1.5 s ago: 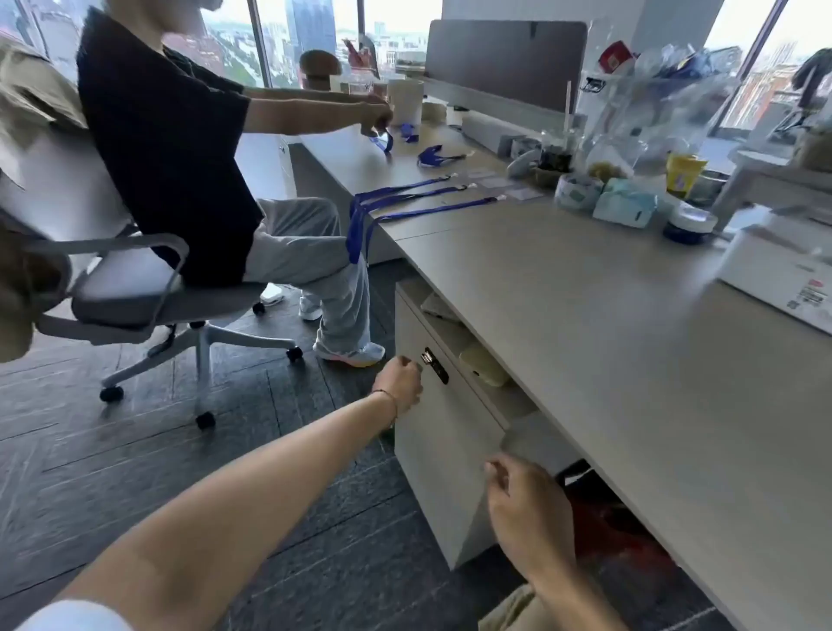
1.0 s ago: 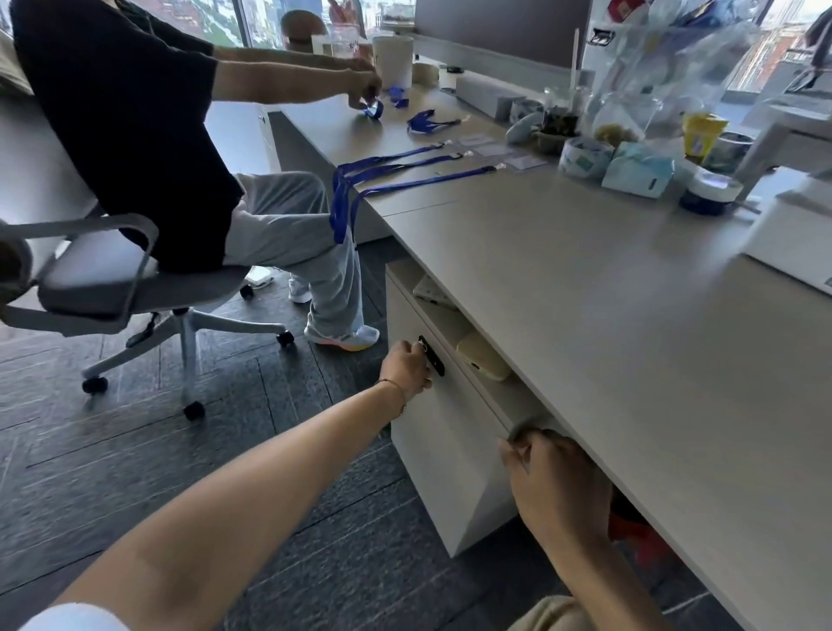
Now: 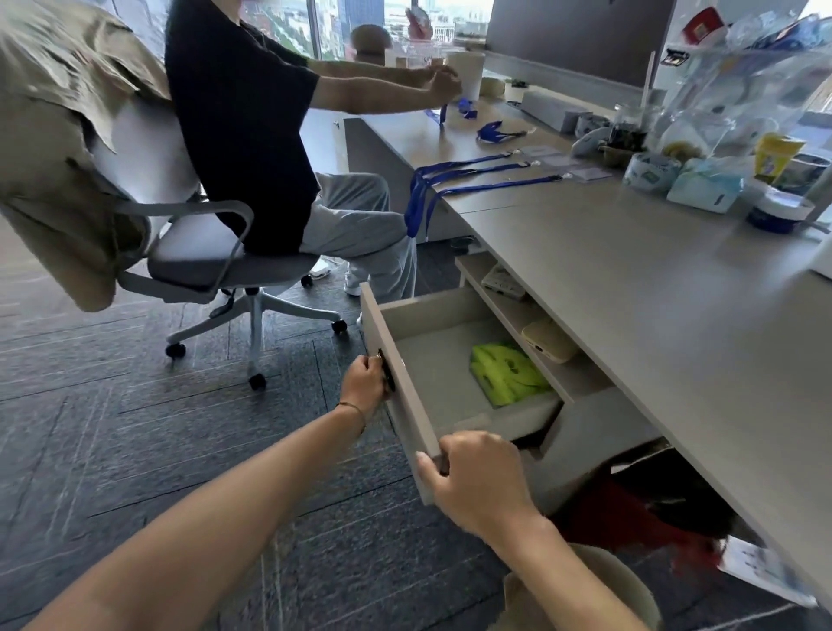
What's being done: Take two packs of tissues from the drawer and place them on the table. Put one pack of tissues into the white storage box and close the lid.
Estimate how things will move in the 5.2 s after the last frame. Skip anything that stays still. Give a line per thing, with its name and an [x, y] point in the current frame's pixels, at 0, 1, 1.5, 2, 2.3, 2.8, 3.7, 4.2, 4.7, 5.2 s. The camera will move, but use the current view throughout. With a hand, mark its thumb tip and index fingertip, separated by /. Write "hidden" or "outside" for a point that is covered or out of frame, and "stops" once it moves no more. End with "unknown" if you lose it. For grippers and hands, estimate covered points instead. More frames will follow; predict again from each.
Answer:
beige cabinet drawer: [455, 375] [406, 401] [406, 401] [406, 401] [406, 401] [406, 401] [406, 401] [406, 401] hidden hidden
green tissue pack: [498, 377] [427, 399] [400, 402] [370, 398] [375, 403] [449, 305] outside outside outside outside
green tissue pack: [524, 368] [524, 368] [487, 353] [452, 349] [445, 309] [589, 281] outside outside outside outside
white storage box: [823, 258] [823, 258] [823, 258] [823, 258] [823, 258] [823, 258] [823, 258] [823, 258] [823, 258] outside
left hand: [375, 359]/[380, 373] [419, 374]/[434, 357] [402, 391]/[411, 364] [341, 427]/[377, 355] [349, 425]/[394, 360] [445, 353]/[450, 260] outside outside outside outside
right hand: [418, 449]/[448, 470] [460, 396]/[462, 411] [464, 385]/[484, 376] [438, 381]/[461, 332] [429, 349]/[458, 287] [555, 310]/[577, 222] outside outside outside outside

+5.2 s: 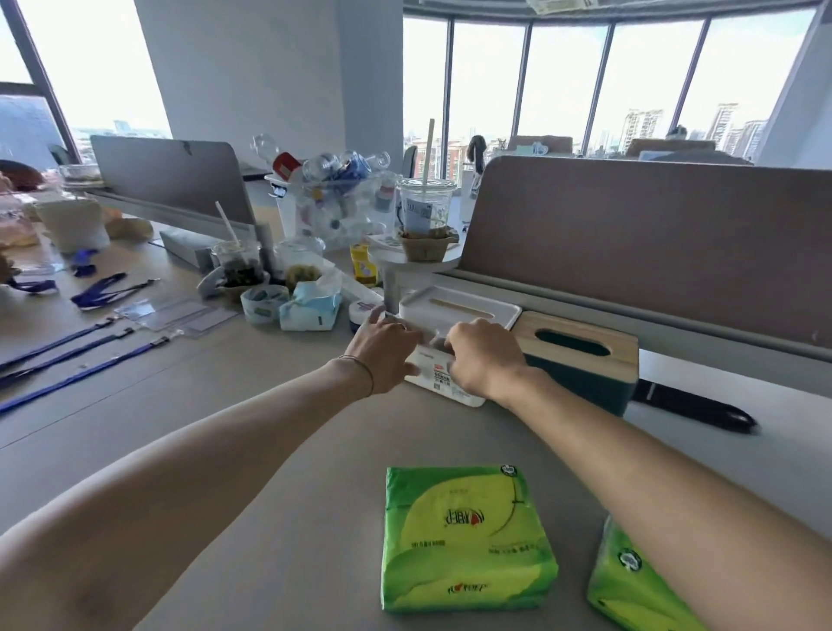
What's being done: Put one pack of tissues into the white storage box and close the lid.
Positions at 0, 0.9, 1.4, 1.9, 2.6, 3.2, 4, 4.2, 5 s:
white storage box: [449, 354] [483, 362] outside outside outside outside stops
white slotted lid: [455, 315] [484, 295] outside outside outside outside hidden hidden hidden
left hand: [422, 362]/[427, 330] [458, 381]/[476, 338] outside outside outside outside unknown
right hand: [458, 362]/[447, 357] [533, 386]/[508, 385] outside outside outside outside unknown

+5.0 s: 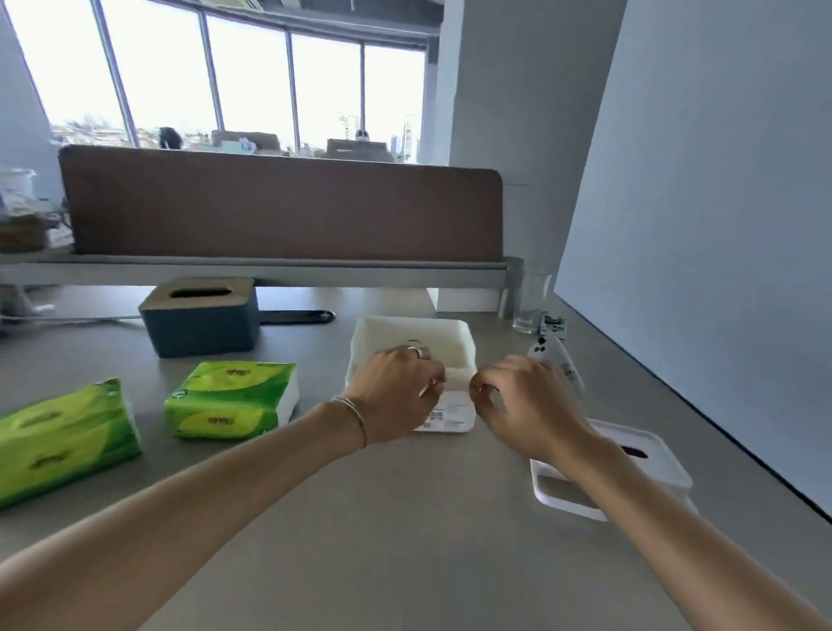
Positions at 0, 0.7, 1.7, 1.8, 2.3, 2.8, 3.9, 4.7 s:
green tissue pack: [234, 398] [243, 403] [386, 305] [403, 311] [415, 336] [429, 344] [417, 332] [417, 332]
white slotted lid: [614, 468] [614, 468] [614, 468] [614, 468] [614, 468] [614, 468] [587, 446] [420, 339]
left hand: [440, 377]/[442, 382] [245, 399]/[242, 354] [372, 337]/[383, 273] [389, 340]/[398, 282] [403, 368]/[406, 308] [453, 372]/[465, 316] [579, 449]/[595, 422] [400, 339]/[418, 313]
right hand: [478, 392]/[477, 401] [241, 407]/[264, 365] [403, 332]/[399, 270] [419, 336]/[416, 278] [428, 359]/[423, 309] [473, 364]/[469, 312] [621, 479]/[602, 433] [441, 353]/[423, 318]

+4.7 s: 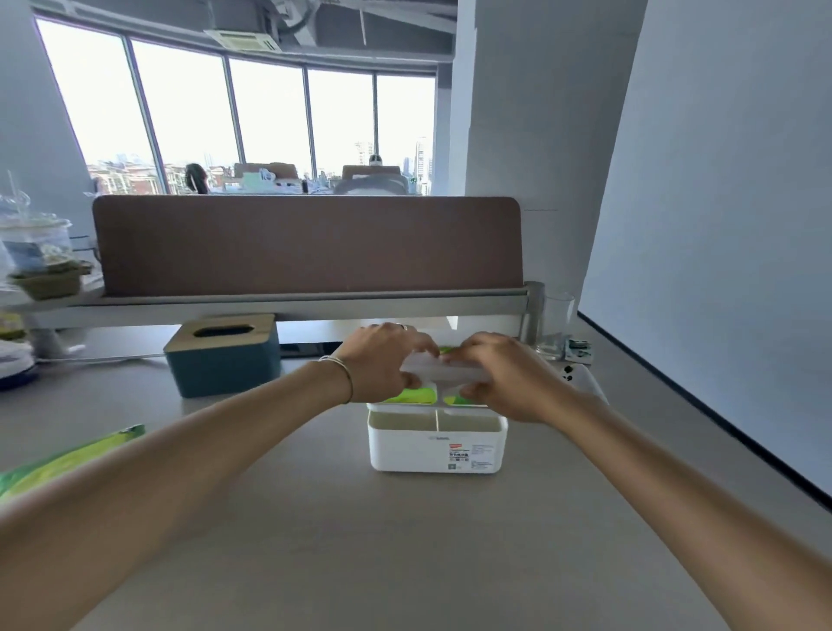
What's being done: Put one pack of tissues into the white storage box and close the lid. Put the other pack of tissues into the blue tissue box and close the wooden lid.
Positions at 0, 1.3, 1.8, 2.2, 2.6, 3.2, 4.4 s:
white storage box: [437, 427] [437, 427] [437, 427] [443, 411] [480, 368] [487, 350] [491, 352]
white slotted lid: [439, 375] [440, 383] [439, 384] [443, 379] [480, 344] [487, 329] [491, 330]
blue tissue box: [225, 363] [225, 363] [225, 363] [225, 363] [225, 363] [225, 363] [244, 362]
left hand: [419, 377]/[436, 348] [431, 368]/[424, 344] [434, 366]/[432, 342] [448, 436]/[442, 364] [489, 387]/[480, 335] [497, 368]/[489, 324] [232, 363]/[231, 323]
right hand: [462, 390]/[442, 353] [447, 369]/[454, 345] [448, 365]/[454, 347] [456, 415]/[454, 365] [496, 394]/[490, 335] [494, 380]/[499, 323] [256, 366]/[242, 330]

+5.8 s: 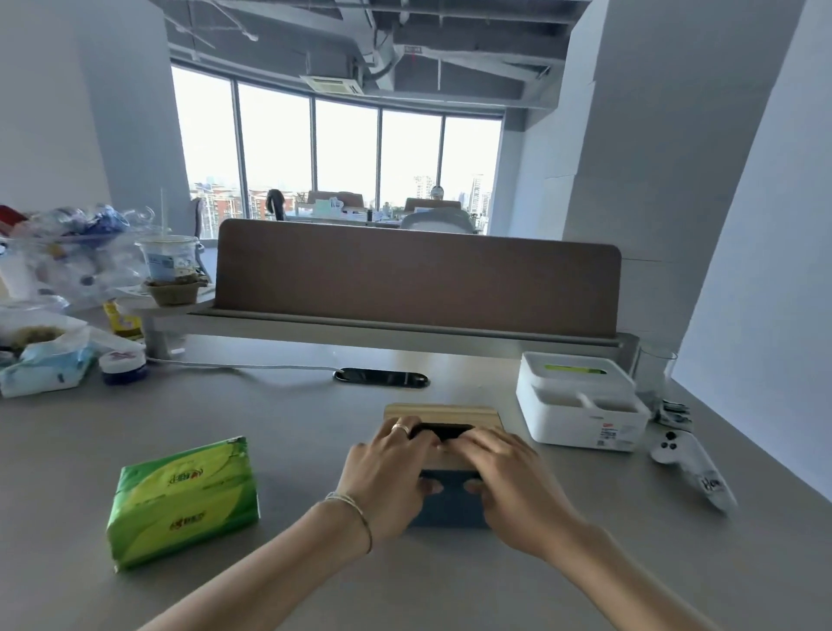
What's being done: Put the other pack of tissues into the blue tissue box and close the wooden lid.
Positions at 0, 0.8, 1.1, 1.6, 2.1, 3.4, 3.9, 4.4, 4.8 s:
green tissue pack: [185, 501] [185, 501] [185, 501] [185, 501] [185, 501] [185, 501] [185, 501] [190, 500] [194, 485]
wooden slotted lid: [442, 433] [445, 438] [448, 432] [462, 402] [573, 455] [645, 568] stops
left hand: [442, 470]/[440, 435] [393, 406]/[421, 400] [402, 399]/[417, 412] [455, 397]/[449, 364] [588, 509]/[584, 416] [583, 469]/[570, 410] [342, 420]/[336, 371] [192, 527]/[193, 433] [187, 524]/[201, 437]
right hand: [472, 480]/[439, 445] [423, 427]/[442, 459] [424, 421]/[443, 459] [451, 404]/[464, 433] [583, 446]/[576, 453] [601, 454]/[591, 420] [365, 404]/[357, 375] [209, 465]/[210, 425] [202, 502]/[209, 422]

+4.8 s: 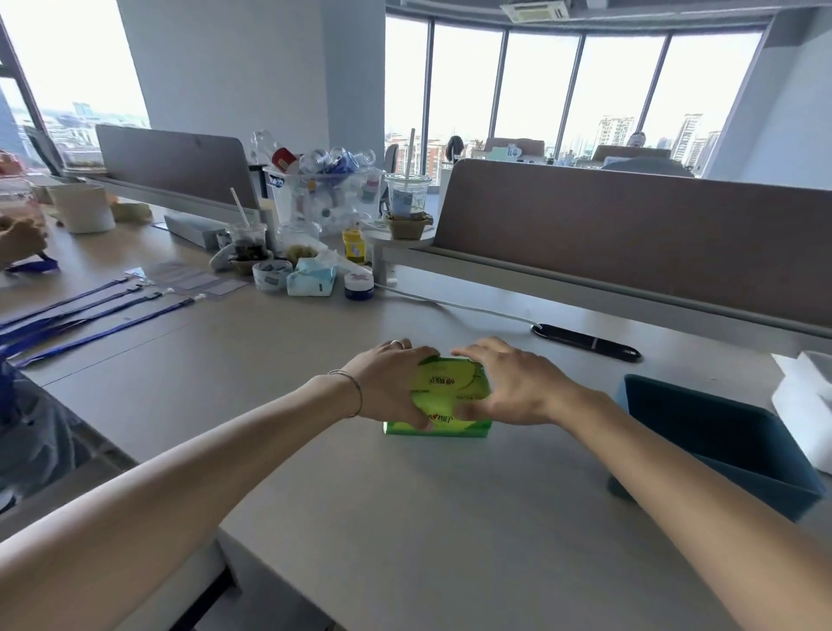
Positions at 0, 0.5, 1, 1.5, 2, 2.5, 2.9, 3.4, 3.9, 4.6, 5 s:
green tissue pack: [438, 397] [558, 348] [742, 386] [771, 411] [767, 456] [760, 472] outside stops
wooden slotted lid: outside outside outside outside outside outside outside outside outside outside [766, 450]
left hand: [433, 427]/[439, 358] [540, 382]/[553, 307] [693, 421]/[704, 330] [721, 437]/[725, 342] [698, 497]/[714, 410] [705, 494]/[700, 442] outside/[828, 432] outside outside outside [749, 494]/[770, 390]
right hand: [451, 413]/[451, 347] [569, 381]/[558, 303] [727, 423]/[716, 328] [751, 444]/[748, 355] [742, 477]/[721, 414] [729, 437]/[709, 442] outside outside outside outside outside/[815, 404]

